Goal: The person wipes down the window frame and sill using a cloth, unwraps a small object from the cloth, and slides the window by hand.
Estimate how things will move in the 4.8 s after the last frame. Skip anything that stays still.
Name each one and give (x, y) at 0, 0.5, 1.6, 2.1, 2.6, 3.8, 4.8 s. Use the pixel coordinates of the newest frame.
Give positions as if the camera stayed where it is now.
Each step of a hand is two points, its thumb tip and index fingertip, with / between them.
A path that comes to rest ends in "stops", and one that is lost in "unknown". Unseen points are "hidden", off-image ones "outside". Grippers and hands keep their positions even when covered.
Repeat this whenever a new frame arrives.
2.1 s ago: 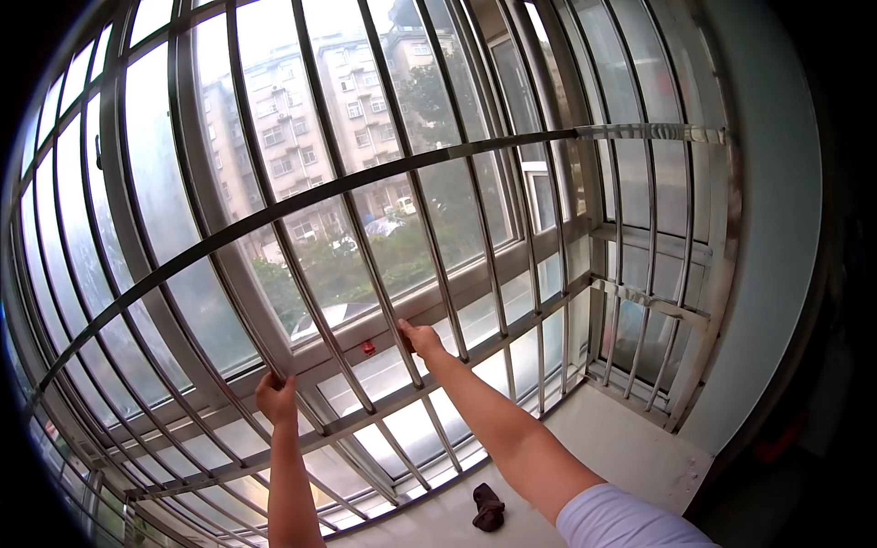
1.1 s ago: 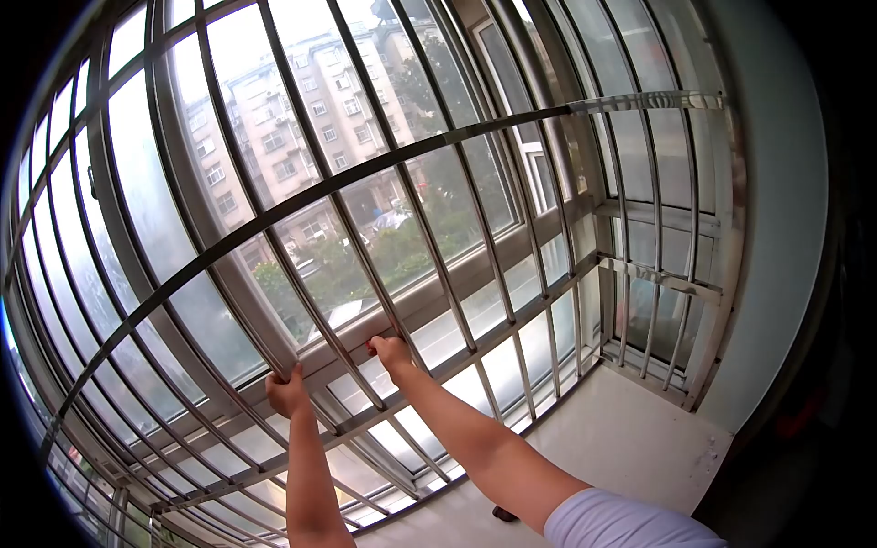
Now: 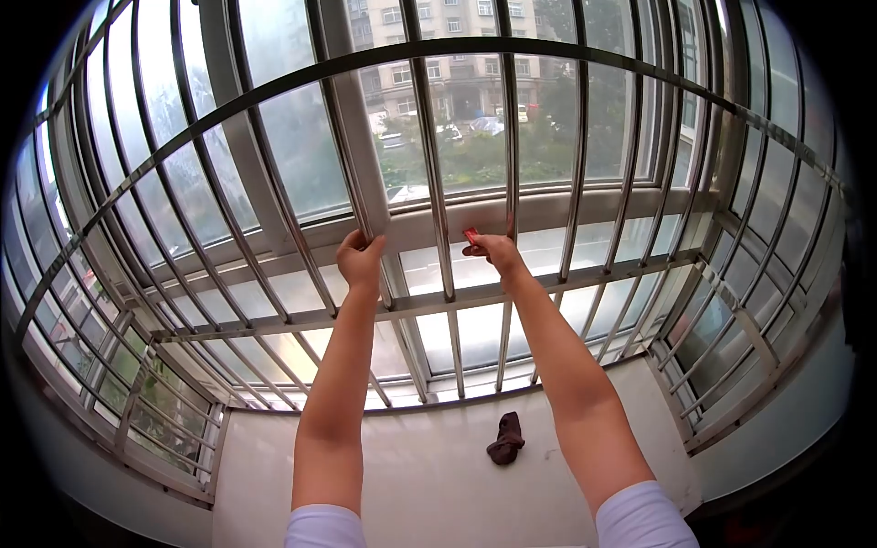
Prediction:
right hand: (475, 234)/(465, 245) (472, 238)/(464, 250) (465, 235)/(461, 241) (471, 231)/(467, 234) (465, 222)/(471, 222) (512, 241)/(521, 237) (462, 217)/(458, 230)

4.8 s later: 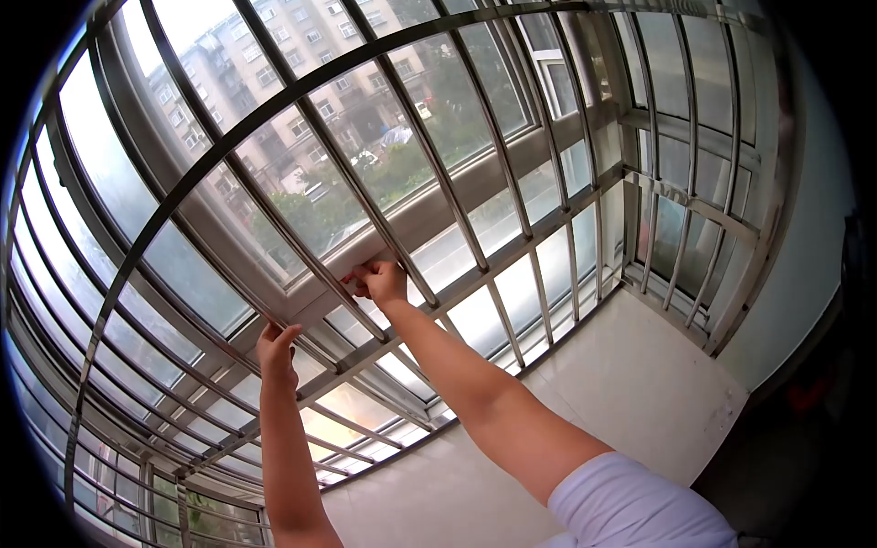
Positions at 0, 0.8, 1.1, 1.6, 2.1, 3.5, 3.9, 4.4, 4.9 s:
sliding window sash: (315, 96) (303, 50) (303, 50) (303, 50) (303, 50) (319, 99) stops
left hand: (298, 327)/(290, 317) (307, 340)/(293, 332) (342, 384)/(331, 384) (356, 376)/(353, 379) (391, 374)/(376, 362) (283, 298)/(270, 303) (281, 296)/(270, 308) (295, 309)/(277, 312) (294, 308)/(274, 312)
right hand: (352, 265)/(355, 277) (607, 436)/(608, 425) (660, 438)/(685, 405) (651, 444)/(684, 414) (671, 447)/(694, 411) (362, 287)/(367, 298) (347, 271)/(347, 279) (345, 275)/(346, 283) (352, 270)/(350, 273)

